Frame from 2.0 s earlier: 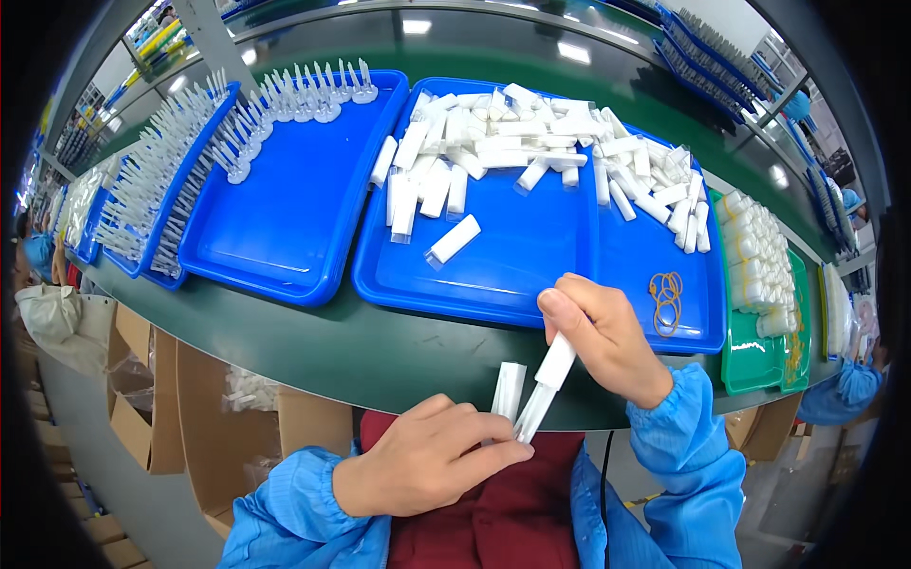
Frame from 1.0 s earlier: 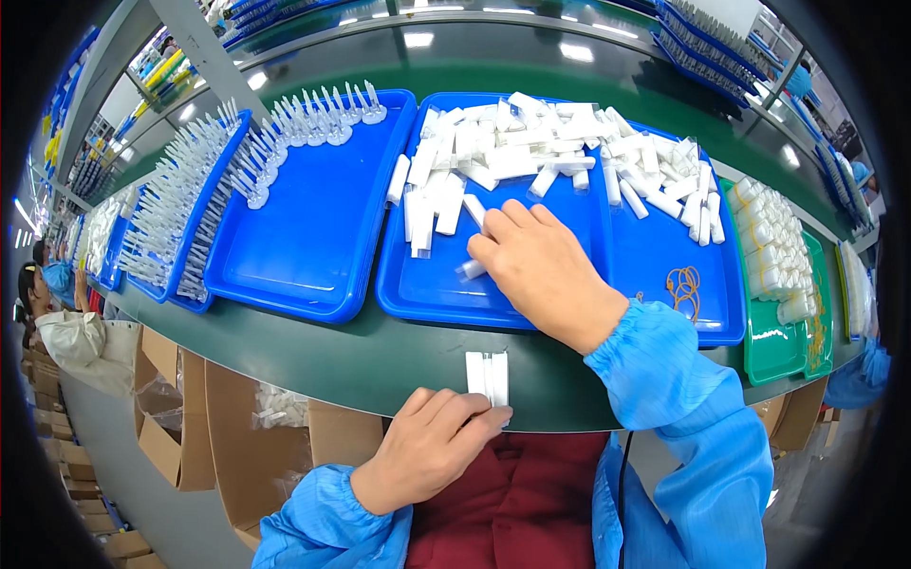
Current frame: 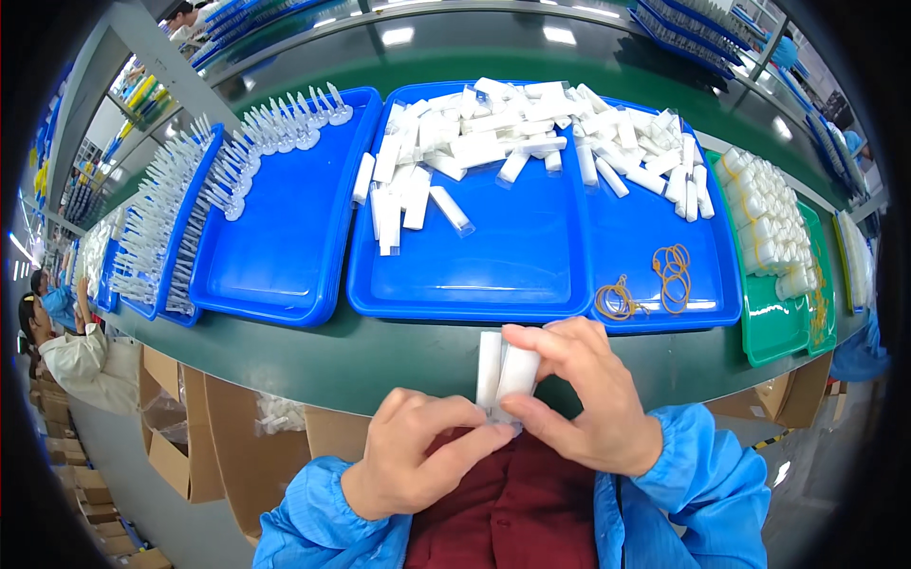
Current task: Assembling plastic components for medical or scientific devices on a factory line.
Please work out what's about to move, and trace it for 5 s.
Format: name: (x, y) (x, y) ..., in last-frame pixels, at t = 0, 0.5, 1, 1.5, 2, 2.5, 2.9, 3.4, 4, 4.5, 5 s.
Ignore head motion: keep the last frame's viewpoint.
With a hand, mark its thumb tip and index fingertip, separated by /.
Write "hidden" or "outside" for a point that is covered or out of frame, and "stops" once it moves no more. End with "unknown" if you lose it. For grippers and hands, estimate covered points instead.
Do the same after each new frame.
clear four-pronged plastic holder: (501, 401) (511, 418) (554, 416) (511, 402) (504, 373) (430, 365) (586, 490) (499, 392) (580, 401) (775, 315) (776, 274)
white wedge-shaped sleeve: (517, 376) (528, 404) hidden hidden hidden hidden hidden hidden hidden hidden hidden
orange rubber band: (675, 293) (675, 293) (675, 293) (671, 294) (596, 375) (531, 368) (594, 392) (478, 420) (553, 399) (777, 318) (774, 273)
left hand: (484, 441)/(507, 422) (538, 433)/(548, 393) (592, 426)/(587, 405) (569, 416)/(541, 409) (571, 378)/(546, 376) (495, 397)/(469, 367) (609, 451)/(627, 420) (569, 430)/(559, 378) (582, 395)/(573, 276) (613, 432)/(634, 346) (555, 401)/(571, 372)
right hand: (514, 394)/(518, 324) (527, 419)/(521, 365) (562, 441)/(569, 367) (677, 285)/(686, 281) (635, 395)/(630, 364) (592, 441)/(582, 372) (585, 330)/(598, 224) (565, 490)/(558, 443) (558, 438)/(582, 348) (775, 334)/(809, 311) (778, 268)/(789, 262)

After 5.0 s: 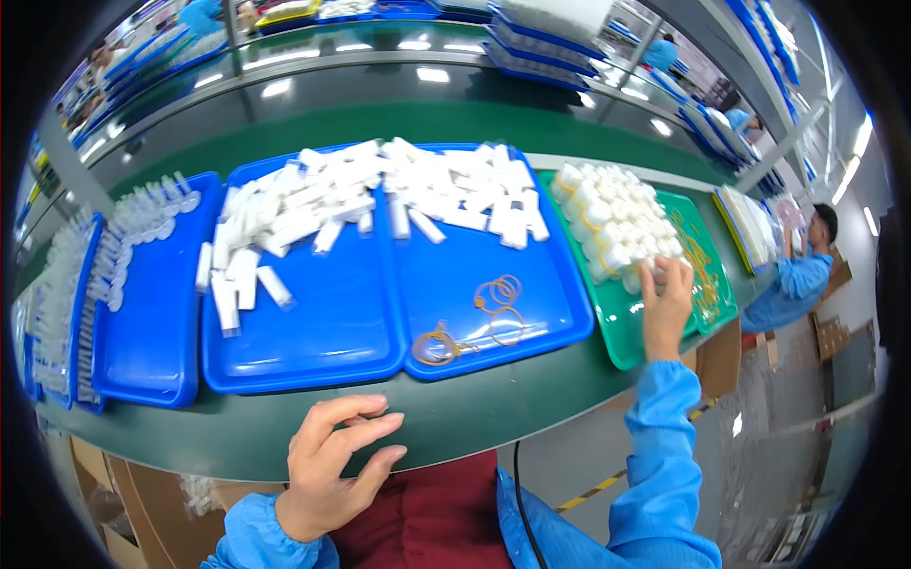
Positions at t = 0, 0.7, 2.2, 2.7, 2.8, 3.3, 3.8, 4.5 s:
clear four-pronged plastic holder: hidden (120, 265) (364, 469) (325, 459) (296, 437) (291, 433) (363, 469) (324, 459)
white wedge-shaped sleeve: (275, 287) (273, 279) (384, 398) (319, 454) (296, 419) (290, 417) (370, 462) hidden
white wedge-shaped sleeve: (246, 283) (246, 283) (246, 283) (246, 283) (246, 283) (295, 311) (378, 415) (318, 467)
left hand: (396, 451)/(394, 426) (127, 289)/(121, 279) (365, 496)/(364, 481) (334, 478)/(312, 476) (316, 465)/(290, 460) (310, 462)/(293, 456) (359, 502)/(366, 498) (325, 479)/(307, 471)
right hand: (649, 272)/(661, 262) (295, 289)/(299, 263) (390, 393)/(389, 335) (334, 452)/(308, 399) (305, 366)/(278, 334) (308, 312)/(315, 302) (352, 363)/(381, 390) (301, 431)/(306, 422)

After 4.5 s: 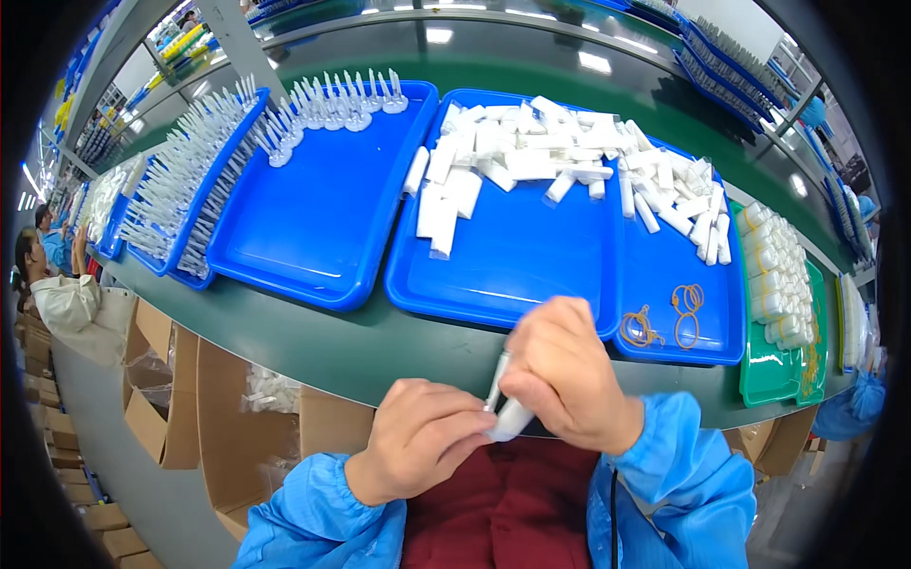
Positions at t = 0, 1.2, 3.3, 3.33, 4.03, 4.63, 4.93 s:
clear four-pronged plastic holder: (501, 405) (519, 435) (513, 405) (513, 405) (524, 414) (545, 421) (532, 407)
white wedge-shaped sleeve: (443, 229) (535, 374) hidden hidden hidden hidden hidden
white wedge-shaped sleeve: (497, 174) (497, 174) (548, 338) (548, 339) (548, 404) hidden hidden
left hand: (483, 426)/(489, 415) (493, 462)/(520, 454) (489, 452)/(532, 436) (490, 452)/(532, 435) (550, 434)/(548, 390) (588, 446)/(566, 435) (583, 430)/(562, 413)
right hand: (497, 371)/(512, 362) (534, 373)/(530, 321) (531, 343)/(539, 301) (532, 346)/(542, 302) (541, 417)/(558, 354) (675, 349)/(684, 325) (693, 315)/(701, 317)

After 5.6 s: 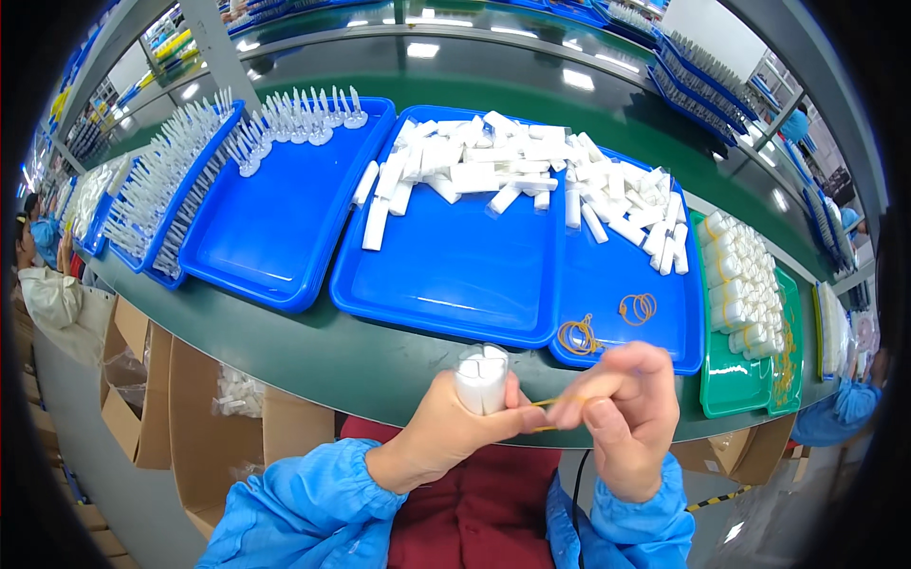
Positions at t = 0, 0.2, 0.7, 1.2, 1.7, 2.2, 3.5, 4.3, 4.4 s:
clear four-pronged plastic holder: (481, 381) (517, 419) (495, 405) (514, 413) (492, 411) (758, 362) hidden hidden hidden
clear four-pronged plastic holder: hidden hidden hidden hidden hidden hidden (239, 161) (311, 237) (326, 262)
white wedge-shaped sleeve: (376, 223) (376, 223) (376, 223) (376, 223) (376, 223) (376, 223) (412, 263) (476, 276) (477, 278)
orange rubber band: (542, 414) (534, 411) (473, 463) (495, 413) (497, 419) (761, 358) hidden hidden hidden
left hand: (538, 411)/(521, 408) (539, 446)/(540, 426) (518, 417)/(517, 430) (520, 406)/(512, 305) (468, 317)/(537, 348) (483, 342)/(481, 275) (262, 196)/(261, 185) (299, 263)/(298, 247) (320, 296)/(316, 277)
right hand: (565, 414)/(585, 376) (504, 433)/(517, 375) (482, 491)/(446, 481) (488, 442)/(511, 362) (488, 430)/(491, 404) (753, 361)/(782, 346) (428, 267)/(434, 236) (472, 277)/(466, 240) (473, 271)/(472, 236)

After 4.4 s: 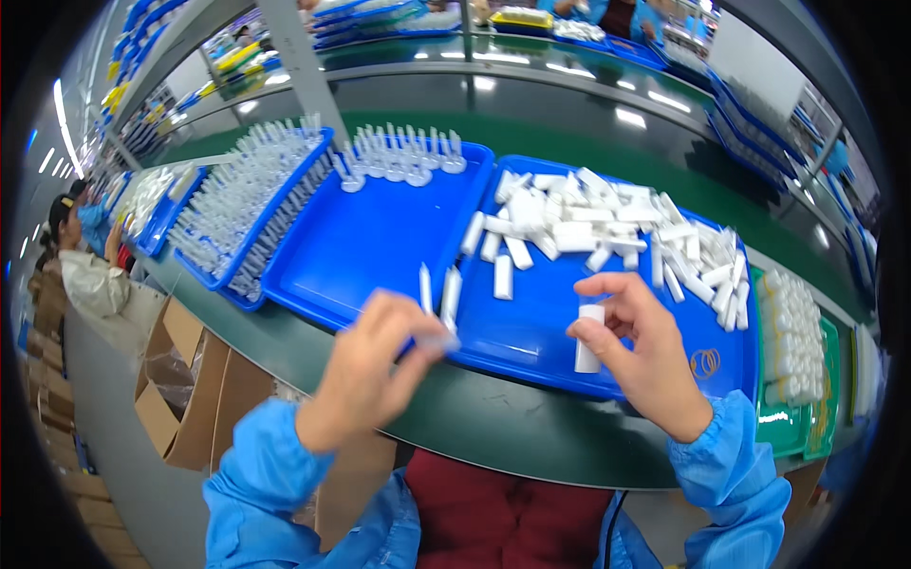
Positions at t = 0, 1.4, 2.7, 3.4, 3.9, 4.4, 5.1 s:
clear four-pronged plastic holder: (438, 310) (489, 393) (550, 438) (527, 431) (496, 428) (503, 419) (509, 431)
white wedge-shaped sleeve: (589, 339) (504, 380) (563, 434) hidden hidden hidden hidden
white wedge-shaped sleeve: (503, 277) (506, 267) (596, 382) (540, 427) (504, 418) (512, 411) (521, 418)
white wedge-shaped sleeve: (473, 233) (473, 233) (473, 233) (473, 233) (473, 233) (485, 244) (591, 329)
left hand: (427, 342)/(429, 325) (487, 424)/(494, 416) (525, 479)/(558, 468) (516, 458)/(510, 445) (485, 468)/(499, 451) (491, 452)/(496, 441) (502, 465)/(520, 451)
right hand: (583, 331)/(582, 296) (507, 276)/(523, 263) (602, 362)/(599, 335) (532, 421)/(539, 376) (516, 278)/(506, 240) (485, 273)/(489, 223) (590, 337)/(589, 317)

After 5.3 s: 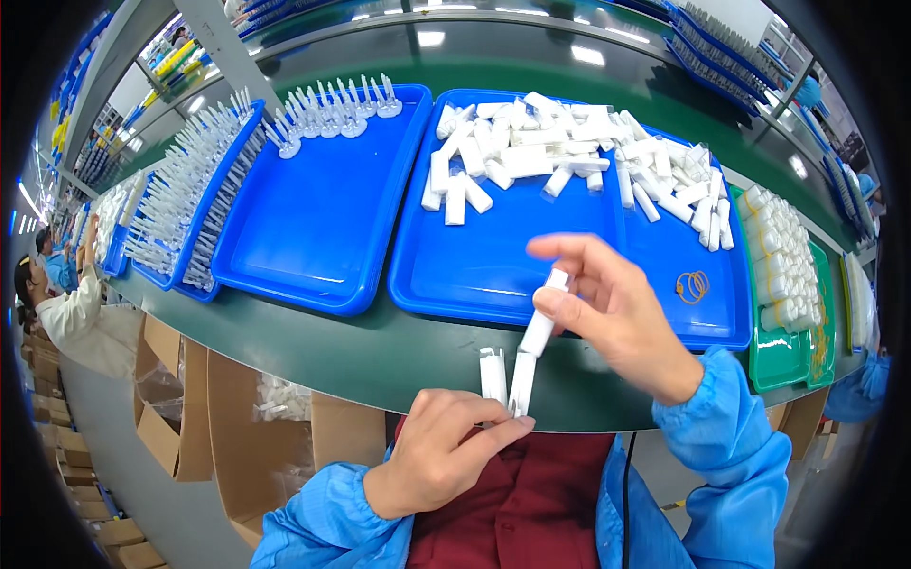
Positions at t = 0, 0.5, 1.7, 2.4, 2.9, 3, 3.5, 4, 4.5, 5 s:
clear four-pronged plastic holder: (507, 395) (535, 414) (483, 380) (535, 416) (535, 409) (516, 417) (551, 423) (538, 406) (556, 349) (603, 399)
white wedge-shaped sleeve: (544, 313) (576, 356) (493, 372) hidden hidden hidden hidden hidden hidden hidden
white wedge-shaped sleeve: (455, 201) (455, 201) hidden (553, 347) (554, 400) (533, 425) hidden hidden hidden hidden
orange rubber band: (693, 286) (693, 286) (693, 286) (693, 286) (693, 286) (693, 286) (693, 286) (689, 283) (673, 307) (584, 393)
left hand: (500, 435)/(526, 426) (518, 455)/(556, 446) (487, 425)/(506, 407) (513, 457)/(546, 443) (537, 455)/(489, 349) (543, 466)/(533, 381) (588, 443)/(589, 417) (591, 427)/(557, 424) (614, 365)/(599, 331) (607, 417)/(610, 387)
right hand: (542, 291)/(539, 256) (562, 304)/(561, 330) (506, 242)/(504, 221) (561, 315)/(538, 296) (547, 393)/(534, 350) (533, 425)/(517, 380) (547, 453)/(557, 387) (691, 300)/(696, 290) (681, 311)/(677, 310) (579, 428)/(583, 340)

